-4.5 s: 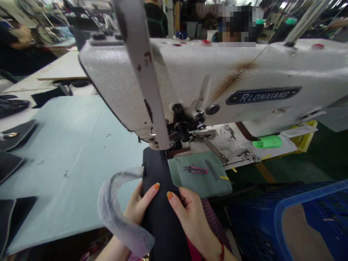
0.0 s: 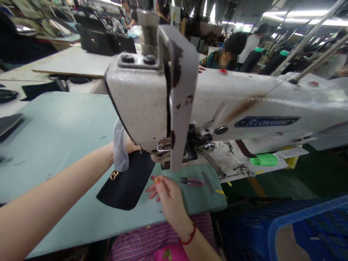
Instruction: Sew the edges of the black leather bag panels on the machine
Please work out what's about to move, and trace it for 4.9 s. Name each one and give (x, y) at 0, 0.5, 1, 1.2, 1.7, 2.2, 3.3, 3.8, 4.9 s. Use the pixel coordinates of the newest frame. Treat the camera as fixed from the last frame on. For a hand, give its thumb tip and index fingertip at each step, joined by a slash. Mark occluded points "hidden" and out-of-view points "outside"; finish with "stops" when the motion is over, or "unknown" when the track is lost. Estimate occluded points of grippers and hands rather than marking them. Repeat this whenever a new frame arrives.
black leather bag panel with wrapped handle: hidden (143, 182) (145, 180) (146, 180) (146, 178) (147, 176) (149, 173) stops
right hand: (157, 178)/(150, 182) (158, 170)/(167, 185) (156, 174)/(166, 188) (156, 174)/(166, 188) (157, 170)/(166, 185) (158, 169)/(165, 184) (173, 162)/(176, 169) (172, 162)/(174, 169) (164, 173)/(165, 185)

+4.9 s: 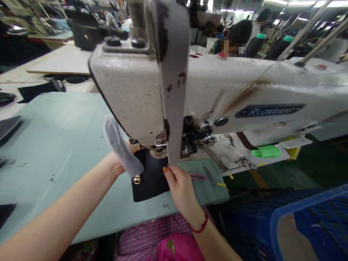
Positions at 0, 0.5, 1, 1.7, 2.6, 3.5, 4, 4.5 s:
black leather bag panel with wrapped handle: (148, 168) (139, 173) (147, 171) (147, 168) (145, 160) (135, 151) (128, 154) (126, 178)
left hand: (152, 144)/(154, 138) (106, 177)/(124, 167) unknown
right hand: (165, 169)/(166, 180) (164, 184)/(163, 195) (164, 190)/(158, 193) (167, 184)/(165, 198) (169, 190)/(166, 203) (169, 191)/(166, 204) (170, 192)/(167, 204) (177, 183)/(172, 191)

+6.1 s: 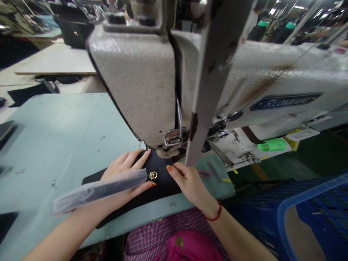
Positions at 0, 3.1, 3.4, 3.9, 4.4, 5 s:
black leather bag panel with wrapped handle: (136, 185) (125, 172) (119, 174) (111, 171) (110, 172) (113, 205)
left hand: (151, 179)/(151, 153) (163, 165)/(164, 169) (161, 165)/(163, 172) (161, 155)/(160, 168) (160, 153)/(161, 164) (160, 155)/(163, 167)
right hand: (170, 166)/(179, 179) (168, 160)/(170, 176) (170, 164)/(169, 176) (170, 168)/(168, 181) (164, 185)/(163, 197) (165, 188)/(165, 200)

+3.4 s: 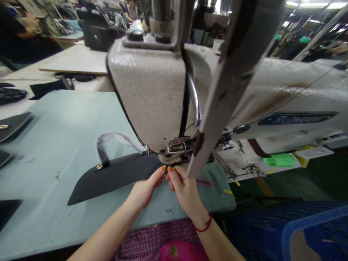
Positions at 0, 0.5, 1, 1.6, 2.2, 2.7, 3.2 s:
black leather bag panel with wrapped handle: (120, 174) (112, 170) (111, 171) (110, 205) (115, 212) (110, 206) (126, 222)
left hand: (162, 168)/(163, 175) (163, 159)/(160, 172) (161, 157)/(162, 167) (162, 158)/(163, 171) (160, 196)/(166, 206) unknown
right hand: (170, 169)/(169, 181) (170, 173)/(167, 187) (163, 189)/(160, 202) (163, 193)/(161, 205) (173, 177)/(167, 176) (158, 163)/(151, 165) (160, 166)/(160, 182)

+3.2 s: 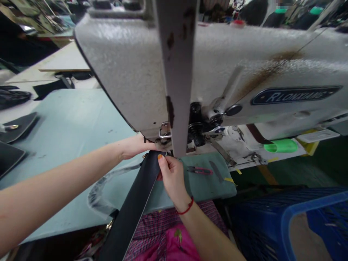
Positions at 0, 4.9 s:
black leather bag panel with wrapped handle: (130, 207) (141, 228)
left hand: (163, 148)/(165, 142) (133, 192)/(125, 171)
right hand: (160, 156)/(161, 172) (160, 193)/(154, 201)

